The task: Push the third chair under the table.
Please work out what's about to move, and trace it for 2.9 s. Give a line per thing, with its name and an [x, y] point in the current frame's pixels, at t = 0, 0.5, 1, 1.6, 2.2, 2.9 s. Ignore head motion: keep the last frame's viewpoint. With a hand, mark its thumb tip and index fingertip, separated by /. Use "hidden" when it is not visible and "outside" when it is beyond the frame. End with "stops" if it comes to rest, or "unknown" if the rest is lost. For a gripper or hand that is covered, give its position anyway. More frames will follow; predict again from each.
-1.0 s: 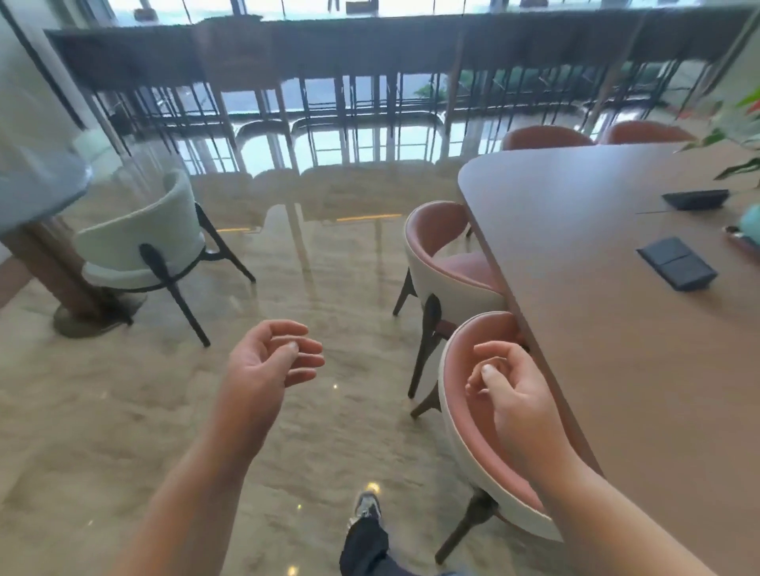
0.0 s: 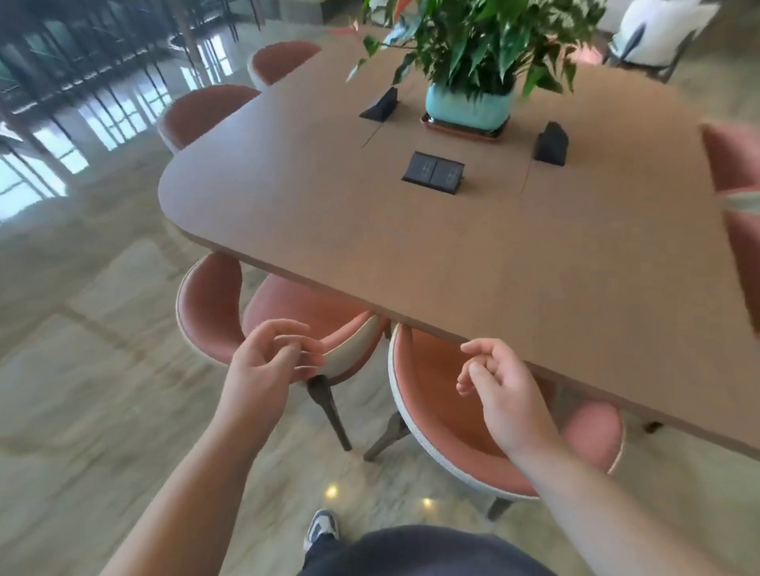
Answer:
pink curved-back chair: [481, 422] [481, 422] [481, 422] [468, 444] [463, 459] [475, 463]
left hand: [286, 354]/[305, 338] [313, 322]/[330, 317] [411, 328]/[426, 325] [410, 343]/[412, 332] [409, 343]/[397, 336] [416, 346]/[406, 338]
right hand: [477, 366]/[461, 356] [464, 394]/[452, 377] [596, 414]/[587, 396] [607, 430]/[623, 427] [589, 419]/[613, 434] [609, 425]/[631, 439]

